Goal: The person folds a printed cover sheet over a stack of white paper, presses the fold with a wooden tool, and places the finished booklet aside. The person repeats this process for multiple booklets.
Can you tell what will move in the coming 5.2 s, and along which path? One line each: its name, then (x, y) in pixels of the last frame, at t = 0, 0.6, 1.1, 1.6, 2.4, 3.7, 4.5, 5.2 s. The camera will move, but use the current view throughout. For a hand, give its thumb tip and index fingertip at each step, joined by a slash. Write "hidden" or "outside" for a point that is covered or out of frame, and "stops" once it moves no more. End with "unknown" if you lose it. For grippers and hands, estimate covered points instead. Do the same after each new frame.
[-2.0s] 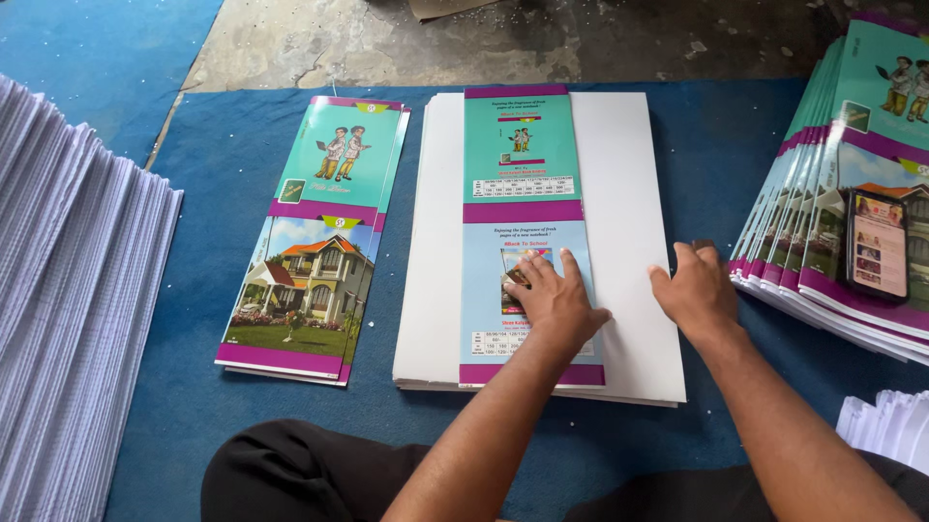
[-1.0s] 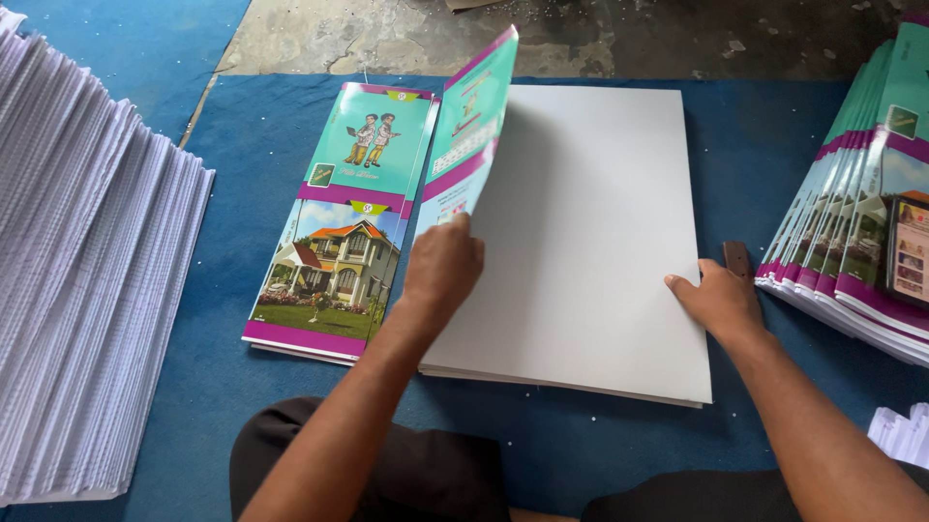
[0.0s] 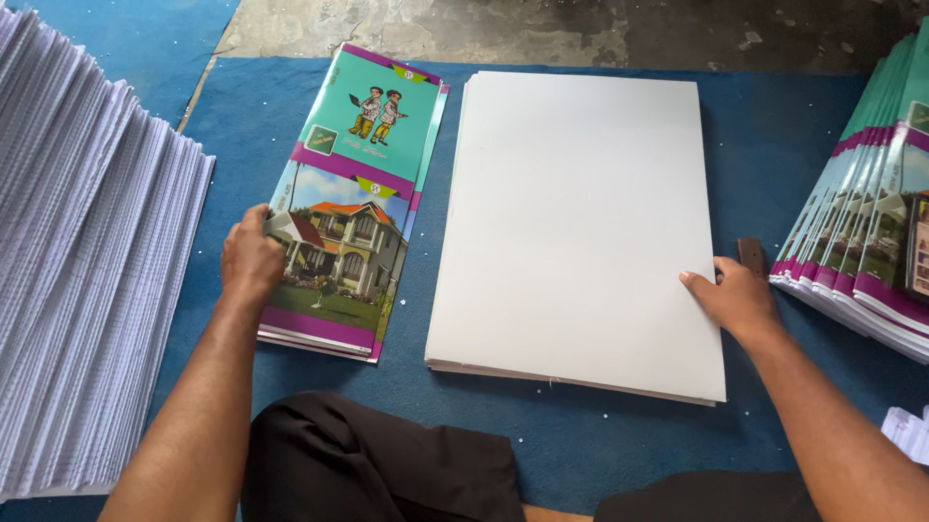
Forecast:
teal and purple printed cover sheet: (578, 226) (578, 226) (578, 226) (583, 228) (590, 222) (590, 208) (586, 226) (578, 222)
left hand: (263, 243)/(265, 210) (416, 260)/(410, 249) (452, 280)/(439, 263) (453, 281)/(440, 264) (437, 253)/(437, 261) (439, 256)/(439, 259) (442, 255)/(431, 249) (445, 267)/(448, 275)
right hand: (684, 277)/(709, 267) (684, 283)/(710, 276) (673, 282)/(730, 265) (674, 287)/(712, 290) (702, 259)/(702, 257) (699, 260)/(682, 249) (699, 265)/(684, 254) (689, 261)/(682, 259)

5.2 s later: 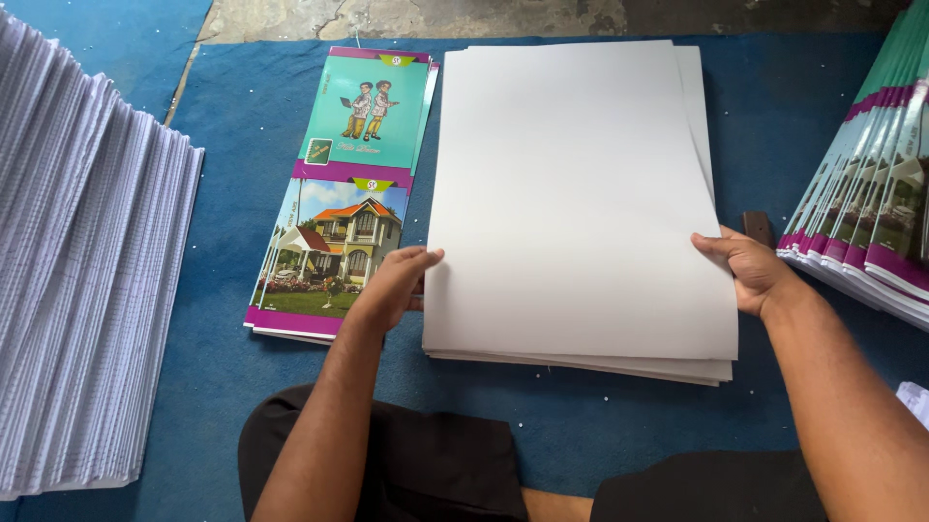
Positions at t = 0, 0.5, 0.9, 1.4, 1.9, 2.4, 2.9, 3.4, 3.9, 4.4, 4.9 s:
teal and purple printed cover sheet: (575, 200) (574, 200) (576, 198) (574, 199) (577, 197) (575, 198) (596, 198) (614, 196) (590, 197) (573, 182) (552, 180)
left hand: (439, 252)/(443, 260) (447, 302)/(434, 315) (452, 301)/(442, 303) (448, 304)/(444, 300) (463, 292)/(462, 303) (463, 284)/(457, 293) (461, 241)/(453, 229) (478, 243)/(471, 237) (482, 240)/(480, 232) (490, 213)/(503, 223) (499, 213)/(500, 220)
right hand: (690, 235)/(683, 233) (689, 237)/(685, 232) (687, 234)/(687, 231) (686, 236)/(691, 231) (688, 235)/(712, 230) (688, 236)/(694, 230) (716, 242)/(738, 220) (757, 194)/(758, 186) (648, 187)/(642, 163) (549, 235)/(543, 207) (531, 211)/(525, 185)

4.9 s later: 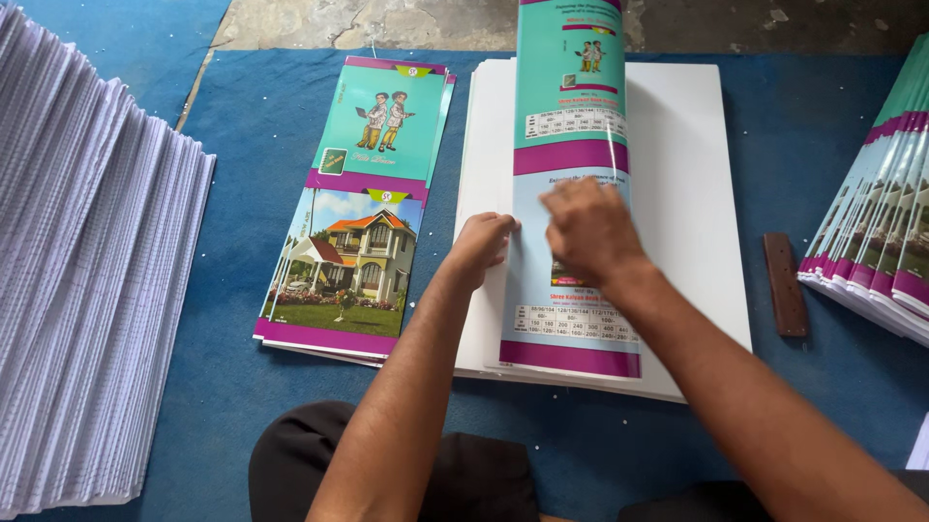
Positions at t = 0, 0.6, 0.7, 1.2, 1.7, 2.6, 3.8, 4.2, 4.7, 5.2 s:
flat dark brown wooden tool: (784, 284) (784, 284) (784, 284) (784, 284) (784, 284) (784, 284) (784, 284) (784, 284) (784, 284) (794, 253)
left hand: (516, 223)/(516, 230) (511, 220)/(516, 231) (508, 217)/(510, 231) (513, 230)/(488, 209) (495, 231)/(489, 215) (505, 224)/(514, 211) (542, 217)/(547, 199) (540, 222)/(545, 202) (531, 227)/(541, 204) (529, 232)/(543, 200)
right hand: (551, 223)/(545, 197) (572, 204)/(615, 153) (567, 204)/(612, 154) (562, 208)/(604, 157) (559, 212)/(600, 161) (556, 216)/(597, 165) (582, 202)/(598, 161) (593, 203)/(601, 173) (754, 245)/(767, 257) (759, 258)/(787, 259)

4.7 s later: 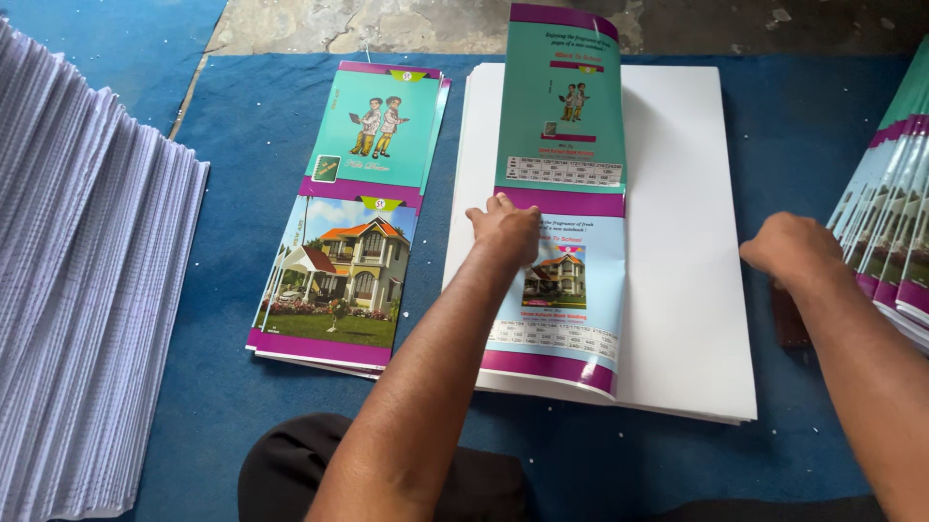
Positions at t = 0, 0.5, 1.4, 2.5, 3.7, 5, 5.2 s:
flat dark brown wooden tool: (788, 307) (783, 277) (638, 259) (634, 112) (632, 95) (638, 220) (639, 250)
right hand: (756, 251)/(771, 263) (762, 265)/(792, 266) (622, 268)/(597, 240) (621, 136)/(613, 108) (623, 115)/(624, 85) (623, 231)/(613, 204) (623, 259)/(610, 232)

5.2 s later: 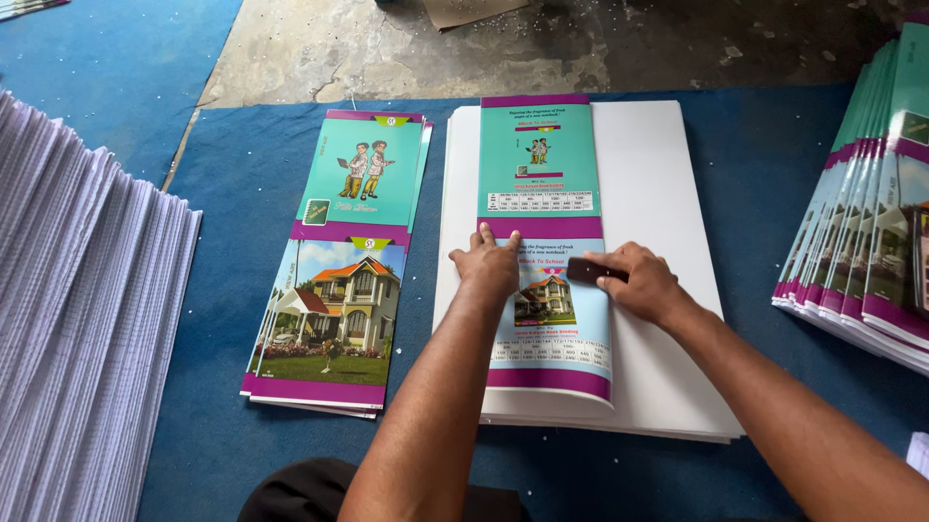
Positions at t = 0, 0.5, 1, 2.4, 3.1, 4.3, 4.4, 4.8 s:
teal and purple printed cover sheet: (541, 244) (539, 242) (540, 248) (506, 240) (439, 215) (340, 246) stops
flat dark brown wooden tool: (613, 276) (619, 342) (637, 389) hidden (768, 332) stops
left hand: (506, 273)/(519, 231) (504, 264)/(513, 229) (505, 274)/(513, 236) (569, 290)/(564, 243) (429, 247)/(429, 206) (282, 291)/(261, 259) (294, 294)/(278, 263) (403, 283)/(394, 263)
right hand: (601, 283)/(586, 258) (614, 349)/(585, 325) (628, 397)/(592, 380) (681, 288)/(710, 278) (687, 284)/(714, 285) (683, 289)/(717, 288) (680, 290)/(718, 290) (678, 289)/(719, 280)

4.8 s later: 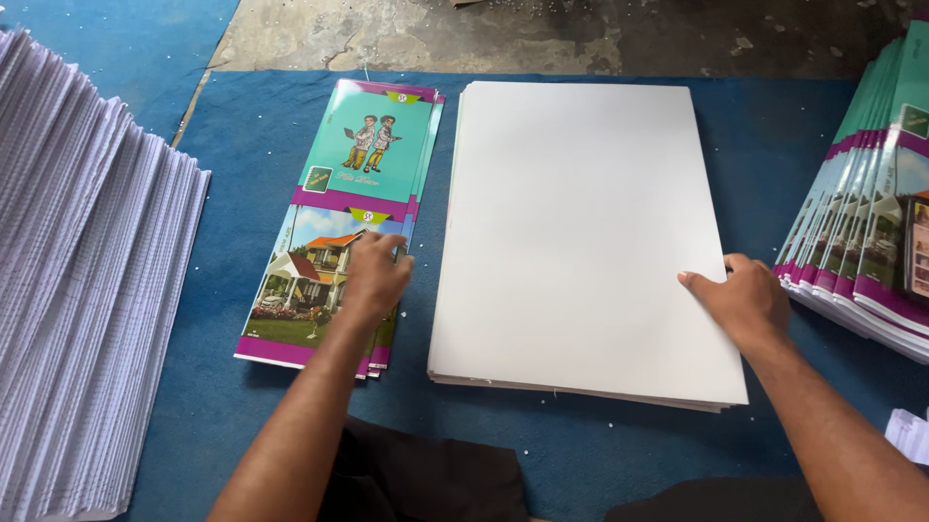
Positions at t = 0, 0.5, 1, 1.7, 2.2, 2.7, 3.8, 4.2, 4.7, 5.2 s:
teal and purple printed cover sheet: (584, 236) (586, 226) (610, 241) (610, 243) (602, 236) (592, 220) (578, 224) stops
left hand: (410, 259)/(402, 238) (448, 250)/(423, 238) (475, 267)/(463, 249) (512, 271)/(502, 251) (508, 268)/(506, 263) (543, 238)/(535, 261) (523, 257)/(492, 238) (502, 252)/(497, 239) (501, 249)/(500, 237) (545, 268)/(541, 249)
right hand: (681, 279)/(721, 273) (712, 255)/(713, 248) (734, 265)/(752, 249) (724, 221)/(721, 201) (621, 263)/(610, 222) (558, 272)/(557, 239) (572, 226)/(594, 184) (569, 228)/(592, 187) stops

